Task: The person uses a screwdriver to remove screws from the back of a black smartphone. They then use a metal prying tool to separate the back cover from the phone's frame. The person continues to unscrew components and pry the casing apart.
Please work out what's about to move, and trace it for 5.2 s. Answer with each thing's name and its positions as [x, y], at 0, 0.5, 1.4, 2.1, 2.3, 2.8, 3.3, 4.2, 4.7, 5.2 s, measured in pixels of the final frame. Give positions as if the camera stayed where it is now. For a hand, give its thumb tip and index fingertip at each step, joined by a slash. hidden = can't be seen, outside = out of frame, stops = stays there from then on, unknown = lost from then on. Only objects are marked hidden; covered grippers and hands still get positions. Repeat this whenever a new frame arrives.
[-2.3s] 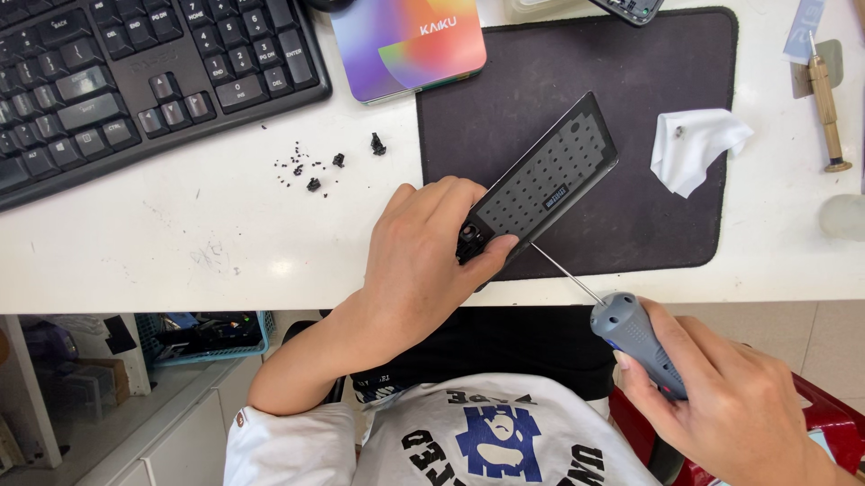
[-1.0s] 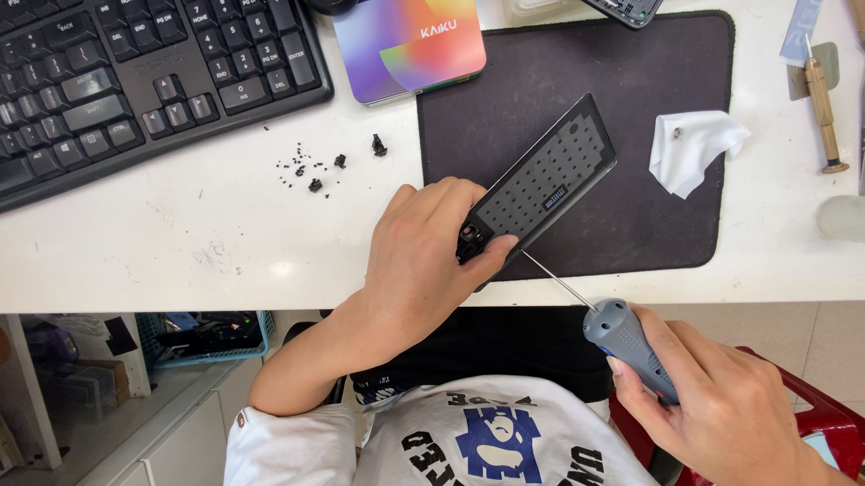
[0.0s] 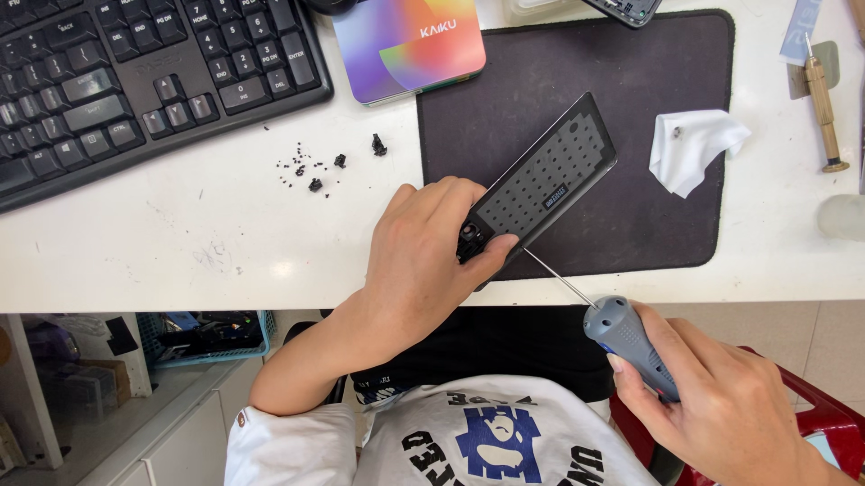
left hand: [508, 240]/[484, 205] [506, 240]/[481, 203] [506, 239]/[483, 207] [508, 240]/[484, 205] [508, 240]/[484, 205] [506, 239]/[482, 205] [505, 240]/[481, 205] [506, 239]/[482, 204] [514, 236]/[491, 166] [541, 328]/[542, 302]

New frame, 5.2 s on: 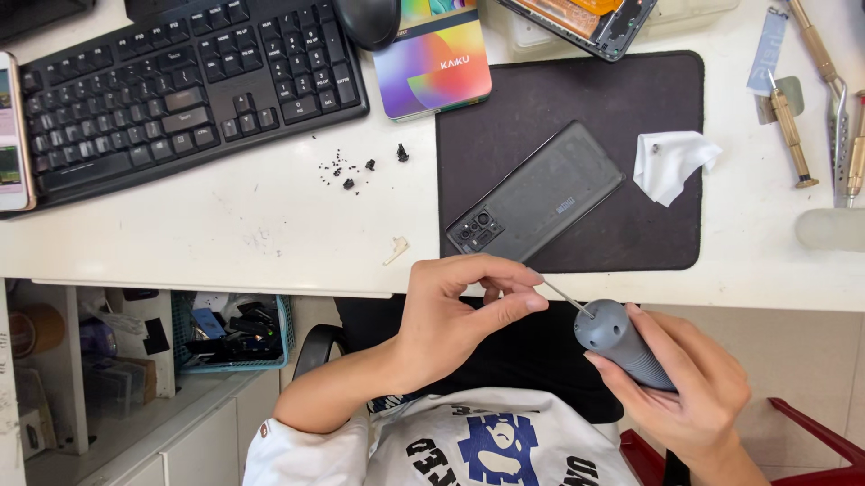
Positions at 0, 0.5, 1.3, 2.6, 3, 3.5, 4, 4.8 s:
gray electric screwdriver tool: [624, 346] [640, 354] [686, 324] [679, 313] [685, 317] [672, 330] [653, 327] [643, 344]
left hand: [534, 300]/[537, 279] [529, 292]/[538, 294] [359, 188]/[365, 154] [351, 167]/[343, 124] [444, 213]/[426, 169] [527, 235]/[490, 203] [522, 227]/[502, 194] [521, 227]/[501, 195]
right hand: [597, 350]/[640, 311] [624, 351]/[648, 331] [655, 321]/[707, 295] [646, 312]/[696, 285] [656, 315]/[697, 280] [671, 349]/[682, 289] [648, 351]/[658, 290] [641, 370]/[650, 310]

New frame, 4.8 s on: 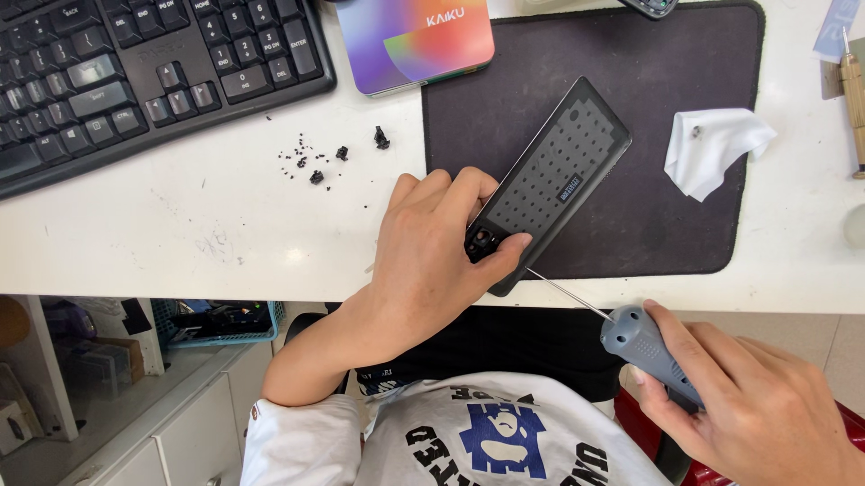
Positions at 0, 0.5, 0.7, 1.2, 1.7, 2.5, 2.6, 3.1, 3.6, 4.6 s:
gray electric screwdriver tool: [653, 354] [647, 359] [644, 361] [641, 363] [639, 367] [635, 368] [631, 370] [682, 366] [617, 363] [688, 346]
left hand: [521, 240]/[497, 203] [522, 239]/[496, 205] [521, 236]/[496, 205] [520, 237]/[494, 204] [521, 236]/[496, 205] [522, 235]/[497, 205] [521, 236]/[495, 203] [532, 258]/[514, 164] [556, 318]/[572, 312] [330, 183]/[329, 162]
right hand: [649, 382]/[663, 316] [650, 393]/[653, 316] [648, 399]/[652, 321] [646, 403]/[648, 326] [645, 405]/[645, 326] [637, 408]/[639, 328] [635, 408]/[634, 327] [672, 384]/[687, 329] [618, 388]/[596, 339] [680, 360]/[677, 311]

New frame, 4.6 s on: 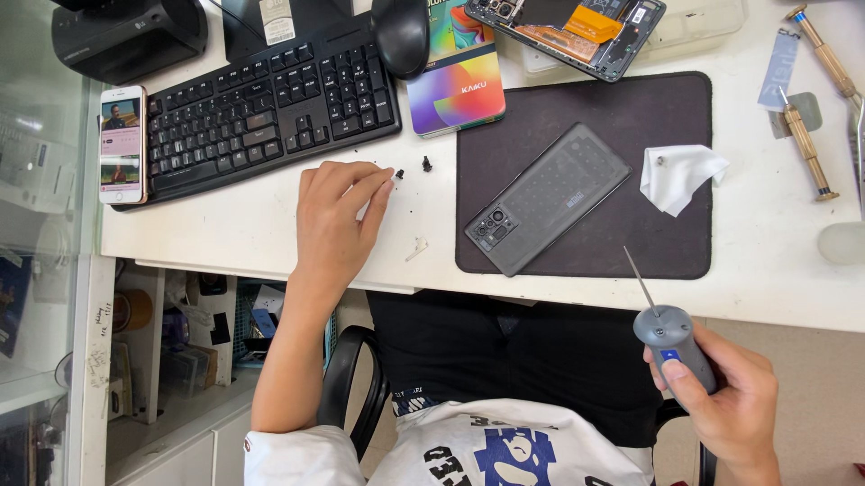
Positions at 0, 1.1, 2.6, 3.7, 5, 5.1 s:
black smartphone: [549, 198] [544, 201] [524, 228] stops
gray electric screwdriver tool: [674, 348] [720, 342] [745, 327] [743, 339] [732, 349] [737, 345]
left hand: [387, 185]/[389, 170] [541, 253]/[486, 176] [498, 239]/[517, 167] stops
right hand: [665, 358]/[665, 319] [702, 347]/[728, 308] [749, 358]/[724, 287] [749, 374]/[720, 302] [737, 381]/[719, 313] [743, 380]/[723, 311]

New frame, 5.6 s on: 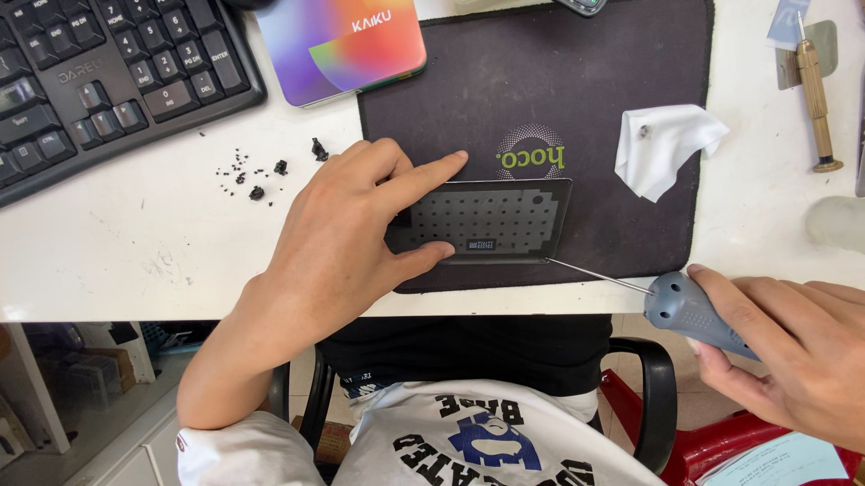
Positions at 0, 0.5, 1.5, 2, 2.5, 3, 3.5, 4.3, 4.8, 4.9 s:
gray electric screwdriver tool: [705, 313] [729, 313] [678, 210] stops
left hand: [442, 252]/[464, 156] [443, 254]/[456, 169] [494, 247]/[452, 199] [491, 248]/[448, 196] [488, 250]/[445, 198] [489, 252]/[448, 197] [489, 256]/[452, 203] [494, 244]/[447, 198] [488, 253]/[445, 213] [486, 248]/[444, 211]
right hand: [710, 352]/[694, 279] [715, 343]/[714, 268] [586, 284]/[585, 259] [589, 279]/[576, 255] [569, 265]/[583, 254] [614, 279]/[629, 274] [668, 317]/[683, 310] [568, 263]/[576, 254] [560, 262]/[566, 248] [561, 261]/[567, 250]

